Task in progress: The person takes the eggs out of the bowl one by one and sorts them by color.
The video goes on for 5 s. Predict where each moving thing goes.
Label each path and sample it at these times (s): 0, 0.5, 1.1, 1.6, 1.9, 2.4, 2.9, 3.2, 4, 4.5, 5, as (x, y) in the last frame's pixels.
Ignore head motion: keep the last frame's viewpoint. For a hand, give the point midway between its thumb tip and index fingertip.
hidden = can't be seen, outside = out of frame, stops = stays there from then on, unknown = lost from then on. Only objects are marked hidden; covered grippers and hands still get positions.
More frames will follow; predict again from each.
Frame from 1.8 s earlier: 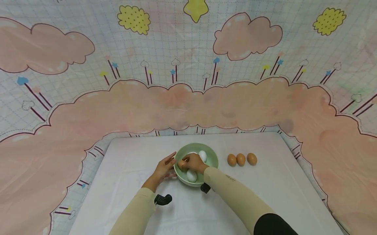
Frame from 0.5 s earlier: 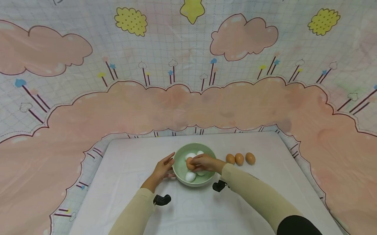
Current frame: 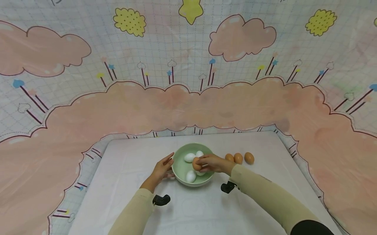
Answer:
brown egg: (197, 164) (204, 162) (211, 159) (216, 156) (222, 154) (235, 152) (246, 150) (252, 151) (258, 157) stops
right hand: (193, 161) (200, 160) (207, 158) (212, 155) (219, 152) (230, 151) (242, 149) (247, 149) (255, 156) (253, 157) (255, 153)

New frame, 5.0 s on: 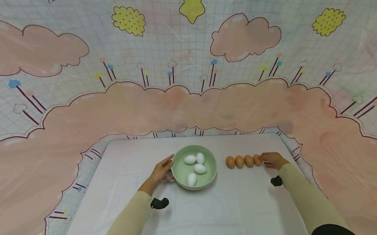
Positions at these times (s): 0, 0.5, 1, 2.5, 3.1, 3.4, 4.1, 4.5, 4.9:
white egg: (200, 169) (200, 169) (200, 169) (199, 170) (200, 170) (203, 171) (217, 173) (225, 175) (232, 177)
right hand: (257, 155) (227, 145) (195, 163) (192, 168) (195, 166) (199, 166) (211, 170) (218, 172) (225, 174)

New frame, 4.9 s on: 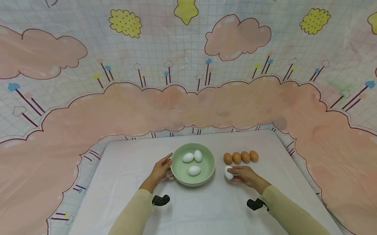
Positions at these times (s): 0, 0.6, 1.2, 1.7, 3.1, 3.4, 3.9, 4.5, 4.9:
white egg: (229, 172) (232, 173) (233, 172) (237, 171) stops
white egg: (194, 170) (194, 170) (194, 170) (194, 170) (193, 172) (193, 172) (193, 170) (195, 168) (202, 164)
right hand: (223, 170) (227, 171) (228, 169) (232, 162) (188, 173) (188, 172) (187, 170) (190, 167) (198, 162)

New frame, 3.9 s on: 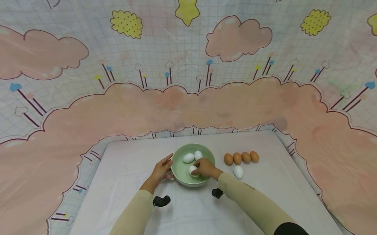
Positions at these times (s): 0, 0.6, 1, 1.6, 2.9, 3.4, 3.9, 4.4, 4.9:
white egg: (194, 171) (196, 169) (203, 165) (218, 163) (248, 169) stops
right hand: (188, 170) (190, 167) (199, 163) (214, 161) (242, 167) (244, 170) (243, 170) (243, 170) (232, 152)

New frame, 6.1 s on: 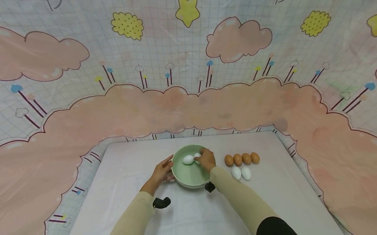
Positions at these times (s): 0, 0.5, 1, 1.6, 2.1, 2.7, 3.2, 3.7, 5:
white egg: (197, 158) (198, 158) (197, 161) (198, 165) (200, 169) (205, 170) (211, 168) (221, 166) (245, 165)
right hand: (193, 155) (193, 157) (193, 159) (193, 163) (196, 167) (202, 167) (208, 166) (217, 164) (241, 164)

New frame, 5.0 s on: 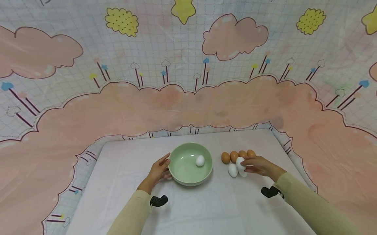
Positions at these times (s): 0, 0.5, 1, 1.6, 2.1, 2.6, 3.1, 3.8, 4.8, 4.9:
white egg: (241, 163) (249, 166) (253, 170) stops
white egg: (200, 161) (200, 161) (200, 161) (200, 161) (200, 161) (200, 161) (200, 161) (192, 159) stops
right hand: (237, 162) (246, 165) (249, 169) (248, 169) (250, 163) (216, 148) (192, 154) (190, 156) stops

